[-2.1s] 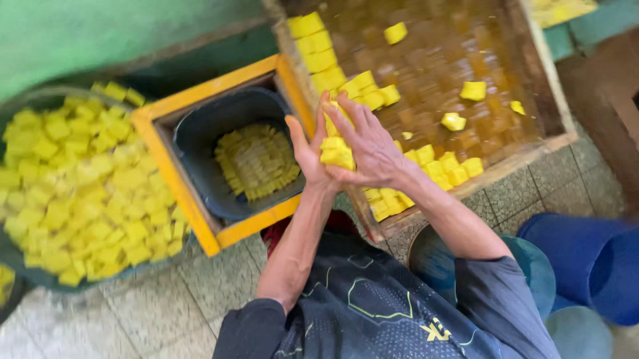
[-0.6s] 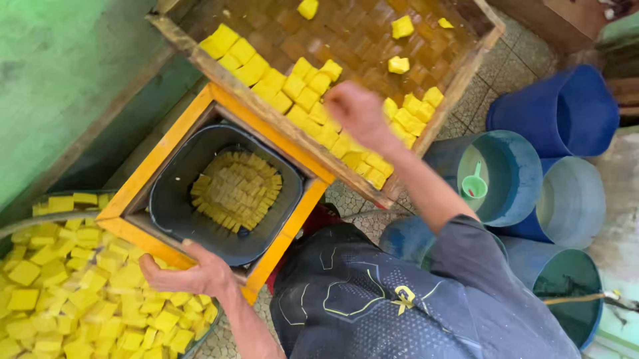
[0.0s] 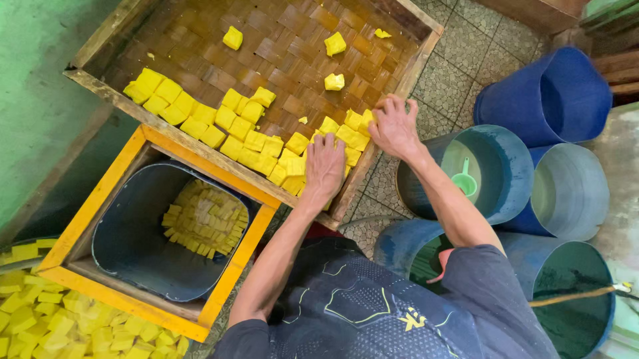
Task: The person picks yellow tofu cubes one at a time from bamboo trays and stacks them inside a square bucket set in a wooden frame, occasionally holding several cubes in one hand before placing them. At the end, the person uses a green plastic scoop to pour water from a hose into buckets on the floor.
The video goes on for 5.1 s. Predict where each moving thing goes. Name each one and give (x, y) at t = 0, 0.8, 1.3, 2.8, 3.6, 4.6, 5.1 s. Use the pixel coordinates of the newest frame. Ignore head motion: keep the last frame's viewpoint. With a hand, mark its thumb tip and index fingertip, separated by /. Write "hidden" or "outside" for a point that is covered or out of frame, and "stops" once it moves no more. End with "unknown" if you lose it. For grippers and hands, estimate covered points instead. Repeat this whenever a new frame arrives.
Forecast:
bunch of yellow tofu cubes: (326, 143) (300, 148) (290, 150) hidden hidden hidden hidden
bunch of yellow tofu cubes: hidden hidden hidden hidden hidden (326, 157) (276, 155)
left hand: (342, 155)/(340, 148) (276, 142)/(289, 133) (273, 138)/(281, 130) (152, 265)/(103, 279) (134, 267)/(97, 278) (320, 156)/(314, 144) (258, 153)/(264, 139)
right hand: (374, 123)/(377, 112) (349, 128)/(353, 119) (332, 126)/(336, 113) (193, 207)/(180, 204) (225, 178)/(223, 168) (344, 167)/(349, 148) (321, 146)/(323, 133)

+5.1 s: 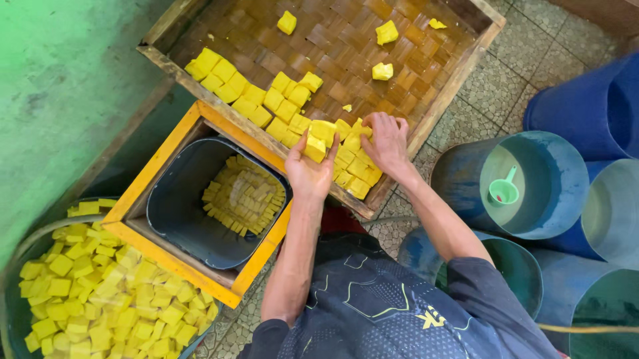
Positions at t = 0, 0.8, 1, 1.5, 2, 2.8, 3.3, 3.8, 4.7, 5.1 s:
bunch of yellow tofu cubes: (318, 141) (289, 141) (258, 162) (222, 177) hidden hidden hidden hidden hidden hidden
bunch of yellow tofu cubes: hidden hidden hidden hidden hidden hidden (335, 126) (335, 148) (270, 149) (265, 136)
chipped yellow tofu cube: hidden hidden hidden hidden hidden (377, 141) (380, 112) stops
left hand: (302, 137)/(308, 124) (278, 135)/(280, 119) (236, 154)/(246, 129) (188, 225)/(138, 233) (192, 229)/(146, 239) (337, 133)/(349, 107) (333, 135)/(334, 112) (312, 136)/(321, 133) (248, 141)/(259, 131) (243, 135)/(256, 121)
right hand: (363, 135)/(367, 123) (292, 164)/(286, 130) (259, 185)/(243, 130) (221, 188)/(220, 177) (213, 195)/(215, 185) (376, 146)/(384, 136) (371, 171)/(378, 159) (339, 163)/(351, 141) (317, 91)/(320, 68) (295, 126)/(298, 100)

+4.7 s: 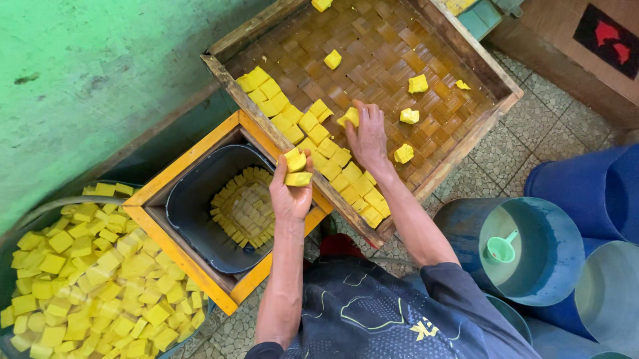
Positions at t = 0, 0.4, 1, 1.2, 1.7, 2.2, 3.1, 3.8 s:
bunch of yellow tofu cubes: (297, 168) (294, 155) (269, 167) (265, 170) (243, 170) (204, 195) (211, 193) hidden
broken yellow tofu cube: hidden hidden (329, 103) (350, 90) stops
left hand: (278, 156)/(290, 149) (274, 151)/(289, 140) (243, 155)/(267, 137) (226, 168)/(266, 142) (210, 174)/(243, 146) (165, 200)/(197, 162) (176, 188)/(200, 162) (196, 222)/(151, 223)
right hand: (348, 124)/(355, 105) (329, 151)/(337, 129) (329, 103)/(338, 95) (311, 119)/(320, 105) (254, 193)/(250, 156) (204, 197)/(206, 147) (192, 201)/(190, 159) (220, 232)/(218, 209)

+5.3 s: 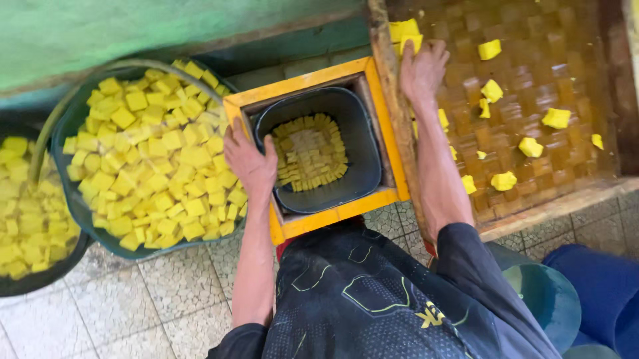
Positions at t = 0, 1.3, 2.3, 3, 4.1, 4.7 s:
bunch of yellow tofu cubes: (410, 43) (299, 137) hidden hidden hidden hidden
bunch of yellow tofu cubes: hidden hidden (305, 133) (364, 92) (376, 65) (346, 92)
left hand: (268, 138)/(233, 119) (292, 126)/(281, 116) (308, 135)/(300, 127) (368, 93)/(358, 80) (343, 58)/(360, 46) (330, 84)/(342, 70)
right hand: (408, 42)/(423, 41) (291, 134)/(295, 123) (298, 151)/(299, 146) (399, 23)/(413, 10) (391, 81)/(391, 60) (393, 57)/(393, 44)

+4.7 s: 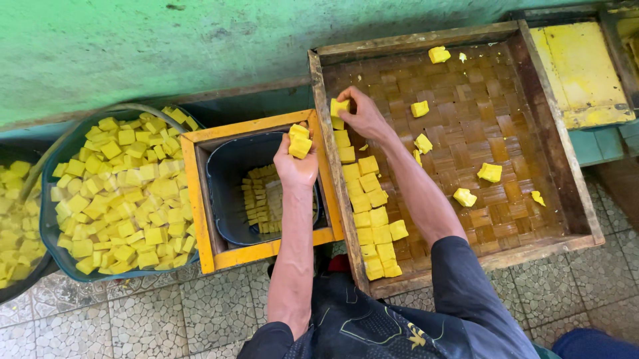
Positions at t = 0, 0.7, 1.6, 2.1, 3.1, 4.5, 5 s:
bunch of yellow tofu cubes: (299, 141) (304, 143) (289, 140) (255, 147) hidden hidden hidden
bunch of yellow tofu cubes: hidden hidden hidden hidden hidden (376, 165) (259, 160)
left hand: (284, 133)/(295, 122) (268, 140)/(297, 123) (248, 140)/(278, 118) (229, 125)/(238, 110) (141, 180)/(138, 169) (336, 154)/(336, 147) (235, 149)/(225, 137)
right hand: (340, 115)/(341, 104) (339, 126)/(339, 111) (292, 165)/(300, 134) (246, 143)/(247, 123) (263, 217)/(267, 195) (371, 178)/(378, 156) (256, 176)/(262, 157)

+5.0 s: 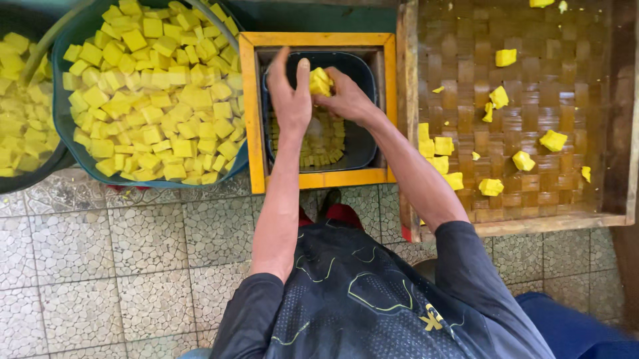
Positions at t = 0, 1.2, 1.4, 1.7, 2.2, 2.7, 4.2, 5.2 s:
bunch of yellow tofu cubes: hidden hidden (436, 170) (449, 186) (441, 164) (473, 138) (410, 109) (312, 129)
left hand: (301, 62)/(287, 46) (328, 81)/(314, 54) (432, 121)/(444, 100) (443, 152)/(451, 153) (440, 131)/(452, 118) (431, 113)/(436, 103) (369, 74)/(413, 76) (282, 100)/(247, 64)
right hand: (312, 99)/(319, 79) (431, 129)/(438, 117) (470, 188)/(483, 187) (444, 193)/(455, 191) (437, 170)/(452, 167) (470, 146)/(491, 136) (422, 145)/(443, 122) (304, 136)/(314, 114)

